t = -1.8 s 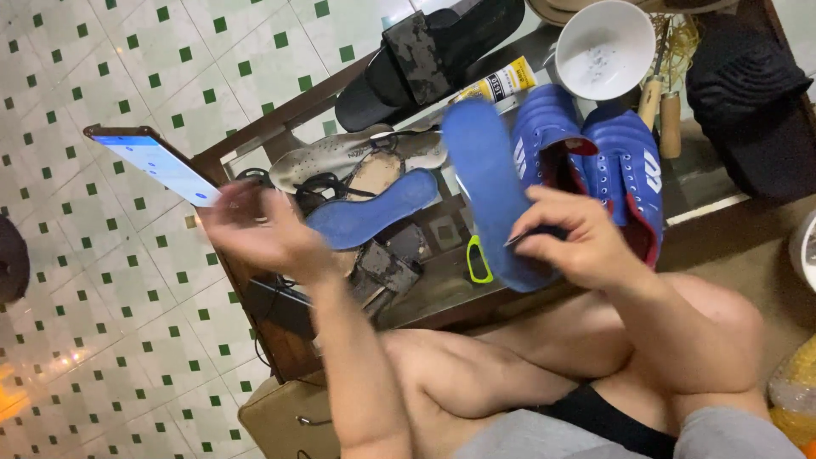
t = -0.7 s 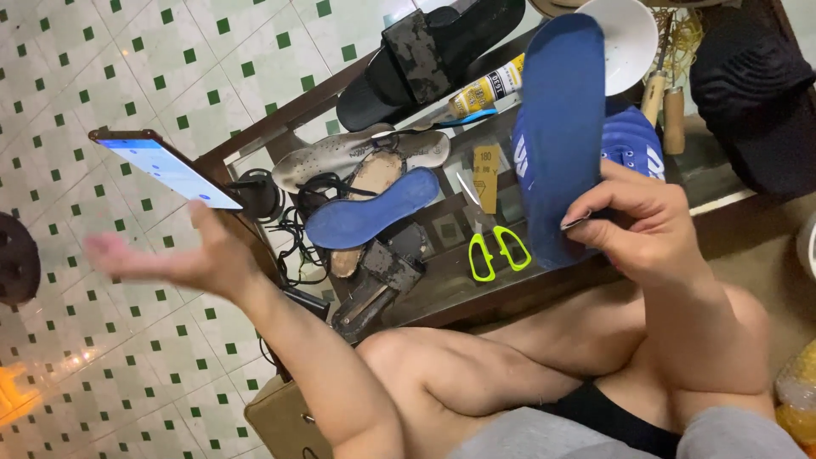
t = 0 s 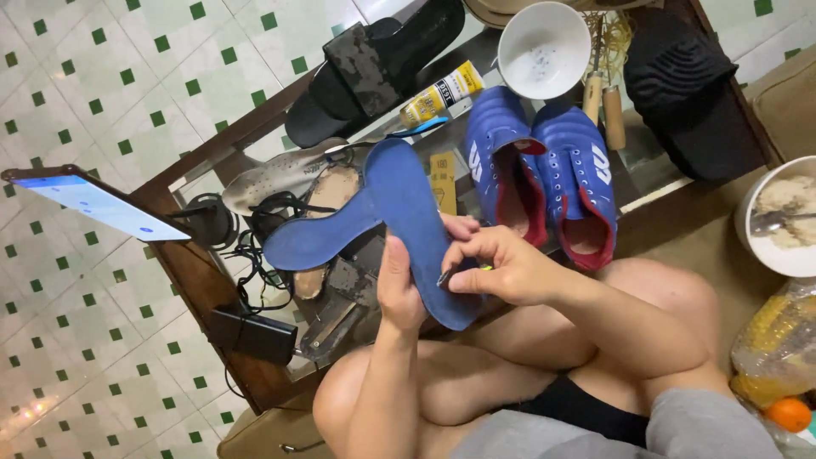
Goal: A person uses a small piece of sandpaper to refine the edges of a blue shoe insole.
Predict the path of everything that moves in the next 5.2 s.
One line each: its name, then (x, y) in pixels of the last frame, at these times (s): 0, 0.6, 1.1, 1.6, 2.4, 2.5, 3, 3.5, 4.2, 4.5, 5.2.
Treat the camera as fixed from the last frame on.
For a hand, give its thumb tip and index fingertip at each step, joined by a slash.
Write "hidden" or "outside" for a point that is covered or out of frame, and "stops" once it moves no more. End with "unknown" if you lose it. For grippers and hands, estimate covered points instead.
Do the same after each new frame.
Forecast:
blue shoe insole: (418, 232) (447, 294) (445, 297) (439, 295) (434, 287) (434, 287) (429, 294) (429, 295) (446, 287) (448, 285) (452, 290)
small reddish-brown folded sandpaper: (450, 274) (470, 255) (473, 244) (496, 191) (516, 174) (517, 174) (471, 241) (469, 253) (499, 192) (503, 189) (516, 191)
left hand: (403, 238)/(419, 188) (437, 239)/(465, 224) (440, 239)/(476, 246) (436, 234)/(474, 246) (428, 234)/(463, 214) (427, 233)/(464, 215) (429, 233)/(464, 220) (429, 236)/(460, 225) (445, 249)/(486, 212) (444, 304)/(484, 214) (445, 314)/(490, 220)
right hand: (451, 287)/(446, 284) (450, 307)/(446, 295) (453, 294)/(453, 277) (468, 211)/(474, 210) (490, 193)/(495, 189) (490, 197)/(496, 190) (449, 262)/(450, 253) (442, 292)/(447, 285) (475, 203)/(476, 203) (473, 216)/(476, 210) (484, 225)/(481, 218)

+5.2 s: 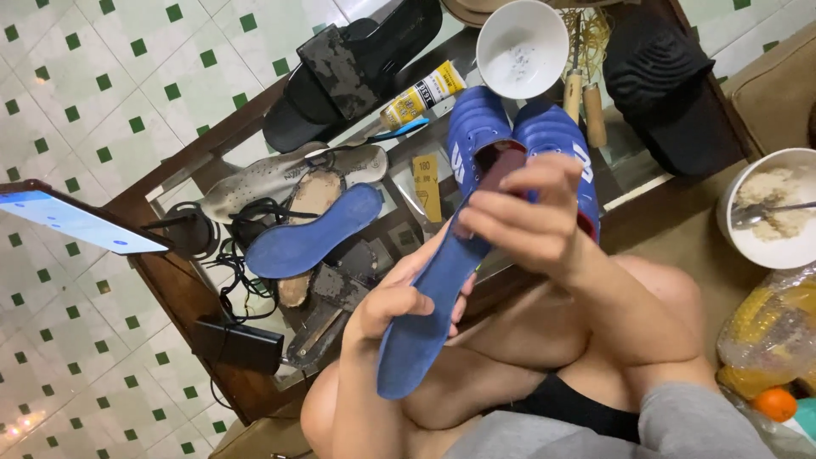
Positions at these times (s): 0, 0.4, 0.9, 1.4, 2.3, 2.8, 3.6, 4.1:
blue shoe insole: (433, 291) (432, 295) (433, 296) (434, 296) (419, 292) (415, 287) (416, 284) (421, 290)
small reddish-brown folded sandpaper: (492, 189) (484, 208) (474, 215) (493, 198) (482, 202) (468, 230) (448, 261) (474, 204)
left hand: (427, 315)/(469, 218) (429, 311)/(467, 219) (427, 319)/(472, 215) (428, 319)/(470, 219) (417, 312)/(453, 212) (407, 304)/(443, 204) (415, 264)/(441, 208) (412, 255)/(452, 222)
right hand: (462, 225)/(459, 217) (462, 272)/(450, 248) (447, 261)/(440, 254) (458, 235)/(455, 225) (477, 204)/(442, 218) (441, 249)/(444, 258) (424, 307)/(420, 304) (448, 231)/(446, 225)

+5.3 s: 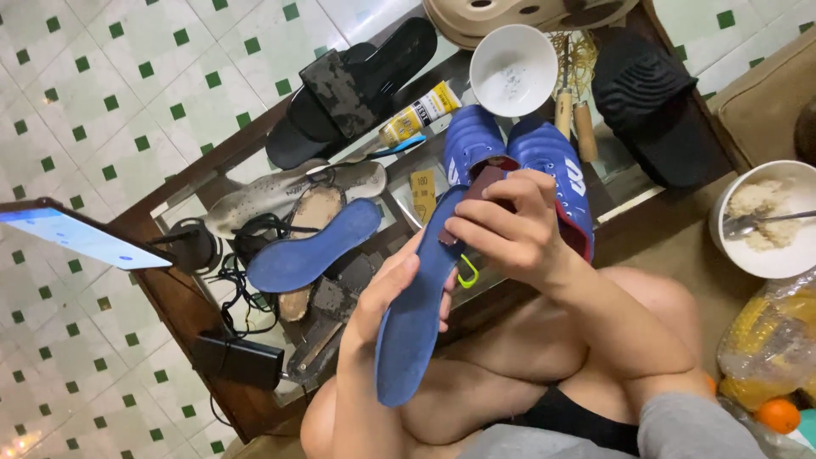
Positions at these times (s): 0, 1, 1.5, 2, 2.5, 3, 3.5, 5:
blue shoe insole: (420, 298) (411, 271) (412, 276) (414, 275) (415, 280) (412, 280) (401, 285) (405, 306)
small reddish-brown folded sandpaper: (472, 200) hidden hidden hidden hidden hidden hidden (436, 248)
left hand: (413, 260)/(449, 222) (401, 253)/(413, 205) (402, 258)/(418, 208) (404, 256)/(424, 208) (405, 261)/(427, 214) (402, 259)/(424, 212) (391, 261)/(406, 217) (394, 246)/(436, 250)

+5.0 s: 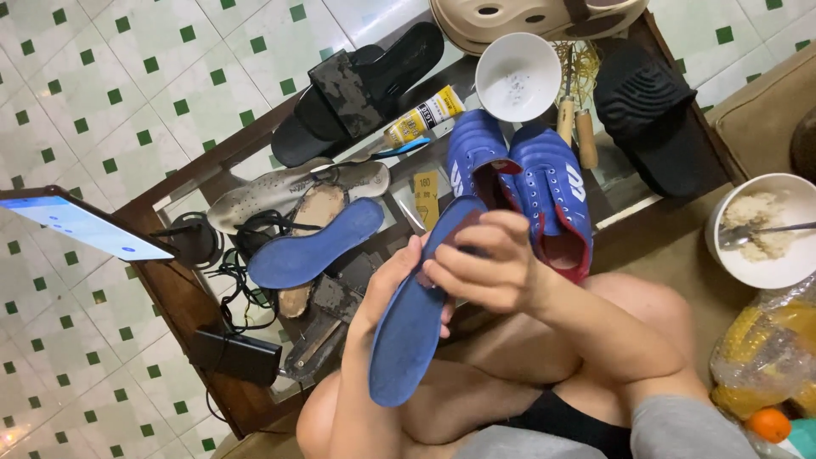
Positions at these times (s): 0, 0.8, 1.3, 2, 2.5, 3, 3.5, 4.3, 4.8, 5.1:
blue shoe insole: (418, 302) (433, 280) (438, 279) (429, 275) (377, 245) (443, 178) (458, 176) (385, 254) (435, 292) (436, 303)
small reddish-brown folded sandpaper: (451, 245) (434, 268) (451, 234) (430, 300) (445, 295) (485, 252) (498, 244) (443, 287) (450, 252) (447, 269)
left hand: (409, 242)/(449, 248) (420, 227)/(441, 224) (420, 225)/(447, 212) (419, 228)/(439, 202) (344, 252)/(373, 215) (181, 229)/(71, 250) (173, 234)/(87, 234) (330, 243)/(414, 250) (409, 245)/(440, 261) (411, 244)/(445, 250)
right hand: (424, 287)/(427, 266) (424, 330)/(411, 311) (434, 269)/(429, 267) (419, 335)/(410, 339) (449, 309)/(442, 307) (487, 265)/(480, 265) (499, 257)/(493, 255) (449, 294)/(442, 296) (446, 309)/(436, 274) (436, 335)/(433, 313)

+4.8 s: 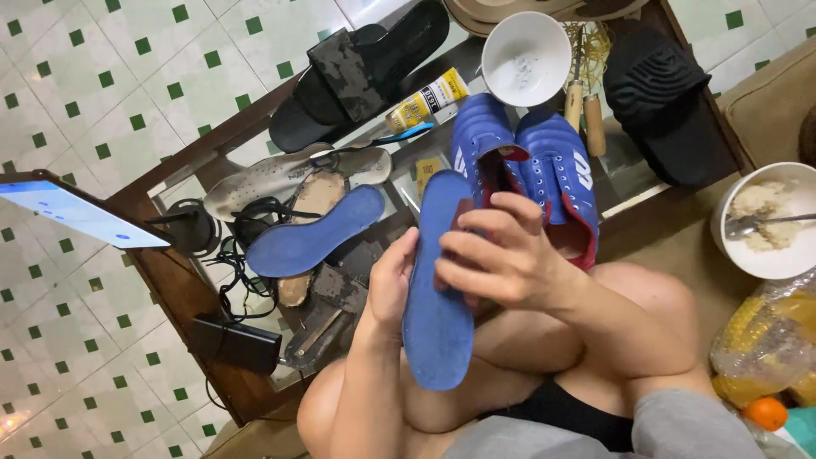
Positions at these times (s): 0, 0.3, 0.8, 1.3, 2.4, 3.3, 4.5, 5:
blue shoe insole: (437, 283) (438, 294) (435, 291) (438, 294) (422, 258) (477, 209) (484, 198) (485, 199)
small reddish-brown folded sandpaper: (454, 242) (450, 259) (438, 289) (454, 266) (451, 223) (477, 193) (492, 181) (492, 182)
left hand: (411, 235)/(443, 251) (413, 233)/(448, 240) (430, 232)/(466, 248) (420, 232)/(466, 264) (385, 228)/(435, 229) (192, 253)/(117, 263) (181, 236)/(127, 241) (182, 236)/(133, 241)
right hand: (449, 302)/(439, 265) (438, 328)/(436, 305) (457, 309)/(439, 260) (468, 231)/(450, 239) (457, 242)/(473, 250) (482, 210)/(490, 214) (503, 201)/(504, 201) (503, 203)/(503, 203)

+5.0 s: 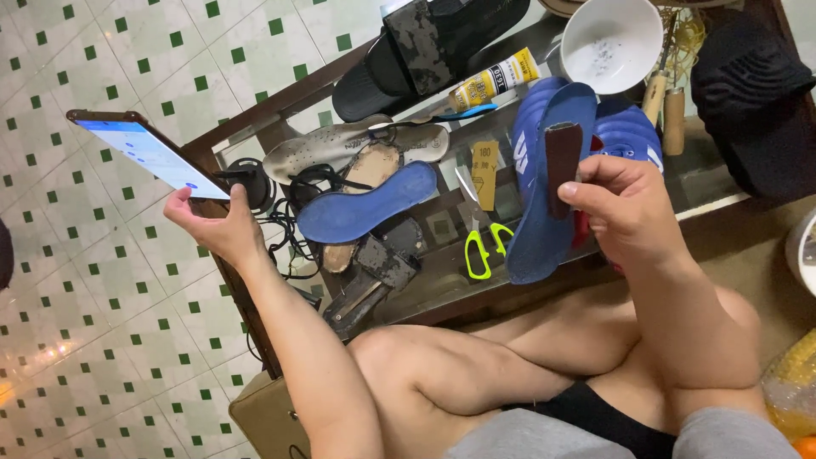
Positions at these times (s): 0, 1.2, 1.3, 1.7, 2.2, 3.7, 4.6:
blue shoe insole: (551, 186) (531, 215) (532, 223) (507, 244) (497, 259) (511, 254) (506, 247)
small reddish-brown folded sandpaper: (562, 168) (541, 196) (540, 191) (560, 196) (512, 233) (522, 216) (525, 203)
left hand: (234, 191)/(190, 189) (504, 233)/(540, 198) (515, 238)/(542, 192) (482, 229)/(518, 192) (472, 212)/(536, 210) (503, 216)/(544, 198) (491, 203)/(530, 201)
right hand: (570, 192)/(571, 192) (553, 219)/(546, 214) (552, 215)/(547, 214) (557, 181)/(547, 183) (512, 282)/(511, 229) (507, 247)/(498, 243) (513, 235)/(497, 224)

